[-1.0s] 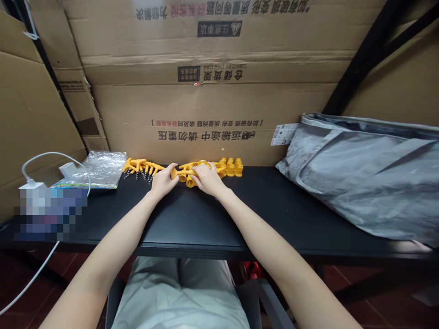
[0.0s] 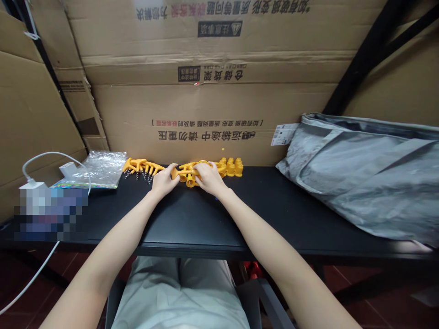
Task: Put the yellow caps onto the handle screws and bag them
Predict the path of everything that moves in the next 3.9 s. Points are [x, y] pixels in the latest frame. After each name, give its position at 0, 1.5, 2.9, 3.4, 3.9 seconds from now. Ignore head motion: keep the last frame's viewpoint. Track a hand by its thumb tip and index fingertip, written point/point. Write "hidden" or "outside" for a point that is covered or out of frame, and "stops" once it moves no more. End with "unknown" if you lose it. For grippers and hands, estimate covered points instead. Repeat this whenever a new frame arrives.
yellow plastic cap: [195, 172] [251, 170] [231, 173] [227, 175] hidden
right hand: [197, 175]/[192, 171] [247, 172]/[252, 170] [225, 180]/[231, 176] [223, 179]/[229, 177] unknown

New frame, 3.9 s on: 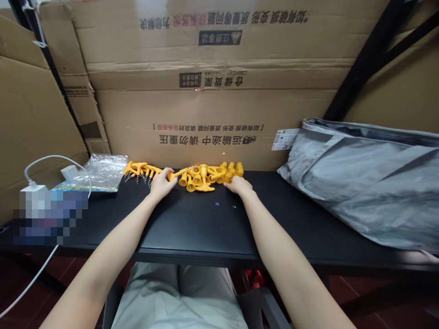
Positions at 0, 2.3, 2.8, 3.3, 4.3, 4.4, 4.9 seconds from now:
left hand: [176, 178]/[174, 174] [147, 170]/[157, 169] [174, 178]/[179, 178] [178, 182]/[184, 180] [187, 181]/[187, 172] [184, 181]/[184, 174] [183, 181]/[182, 176]

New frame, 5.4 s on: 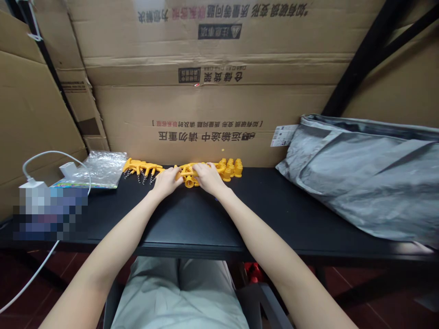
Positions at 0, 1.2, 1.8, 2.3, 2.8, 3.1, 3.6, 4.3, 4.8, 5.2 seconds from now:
yellow T-handle corkscrew: [179, 173] [178, 176] [176, 177] [176, 175] [175, 175] [174, 176] [166, 167] [158, 164] [153, 160] [151, 160]
yellow plastic cap: [195, 172] [195, 174] [192, 175] [193, 173] [194, 172] [198, 169] [242, 165] [239, 165] stops
left hand: [181, 177]/[181, 172] [181, 181]/[181, 176] [177, 180]/[178, 175] [178, 178]/[178, 174] [179, 178]/[179, 174] [176, 179]/[177, 177] [167, 172]/[168, 172] [166, 169]/[161, 158] [164, 161]/[159, 153] [153, 171]/[157, 163]
right hand: [195, 175]/[191, 171] [197, 178]/[193, 175] [192, 179]/[190, 176] [193, 177]/[191, 173] [197, 174]/[192, 172] [201, 171]/[195, 169] [238, 165]/[241, 165] [235, 170]/[237, 171] [239, 165]/[241, 169] [240, 166]/[240, 168]

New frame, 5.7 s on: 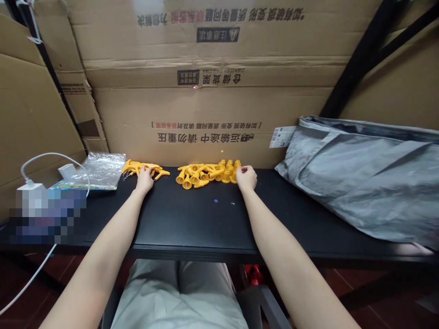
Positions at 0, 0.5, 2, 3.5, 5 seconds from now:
yellow T-handle corkscrew: hidden hidden [173, 163] [176, 175] [155, 162]
yellow plastic cap: hidden hidden [186, 173] [194, 175] [246, 172]
left hand: [150, 175]/[154, 168] [155, 175]/[157, 173] [165, 175]/[165, 164] [176, 179]/[177, 172] [158, 170]/[160, 162]
right hand: [239, 169]/[239, 170] [210, 166]/[207, 164] [185, 177]/[181, 168] [191, 179]/[188, 173] [242, 172]/[244, 173]

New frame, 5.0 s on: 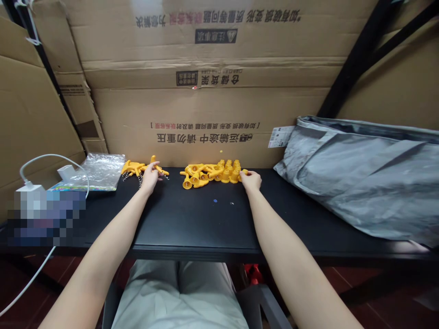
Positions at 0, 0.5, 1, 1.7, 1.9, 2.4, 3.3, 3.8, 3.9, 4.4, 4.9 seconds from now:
yellow T-handle corkscrew: [154, 163] [146, 162] [143, 164] [134, 164] [134, 164] [134, 164] hidden hidden hidden hidden hidden
yellow T-handle corkscrew: hidden hidden hidden hidden hidden hidden [203, 165] [182, 174] [180, 174] [176, 172] [175, 173]
yellow plastic cap: hidden hidden hidden hidden hidden hidden hidden [173, 158] [172, 156] [189, 171] [191, 173]
left hand: [157, 171]/[160, 163] [150, 169]/[151, 163] [151, 174]/[148, 165] [144, 172]/[140, 165] [143, 171]/[140, 165] [140, 168]/[137, 164] [179, 174]/[181, 175] [182, 168]/[187, 168] [180, 166]/[183, 167] [176, 175]/[178, 174] [176, 175]/[178, 169]
right hand: [241, 172]/[243, 173] [240, 172]/[244, 172] [243, 170]/[248, 168] [244, 170]/[247, 168] [244, 167]/[247, 164] [209, 176]/[208, 172] [205, 167]/[204, 163] [186, 179]/[177, 169] [184, 182]/[176, 170] [186, 178]/[182, 167] [193, 176]/[189, 171]

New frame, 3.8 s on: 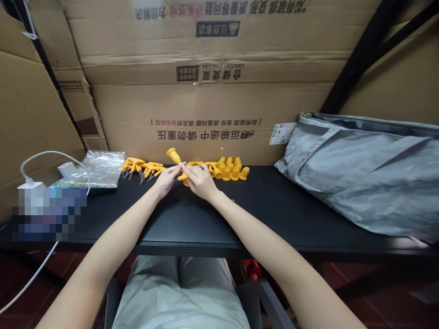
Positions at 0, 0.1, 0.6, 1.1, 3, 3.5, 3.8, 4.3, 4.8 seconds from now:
yellow T-handle corkscrew: [182, 171] [181, 171] [177, 169] [176, 170] [174, 167] [164, 163] [161, 162] [153, 159] [140, 155]
yellow plastic cap: [174, 155] [172, 153] [190, 168] [192, 170] [223, 163] [226, 178] hidden hidden hidden
left hand: [183, 165]/[188, 165] [181, 163]/[184, 164] [177, 172]/[178, 171] [177, 173]/[178, 166] [171, 173]/[172, 169] [170, 169]/[169, 162] [171, 169]/[166, 158] [170, 163]/[159, 153] [152, 159]/[146, 154]
right hand: [187, 176]/[178, 166] [185, 179]/[177, 167] [187, 175]/[182, 164] [194, 173]/[190, 169] [221, 165]/[224, 164] [221, 174]/[223, 164] unknown

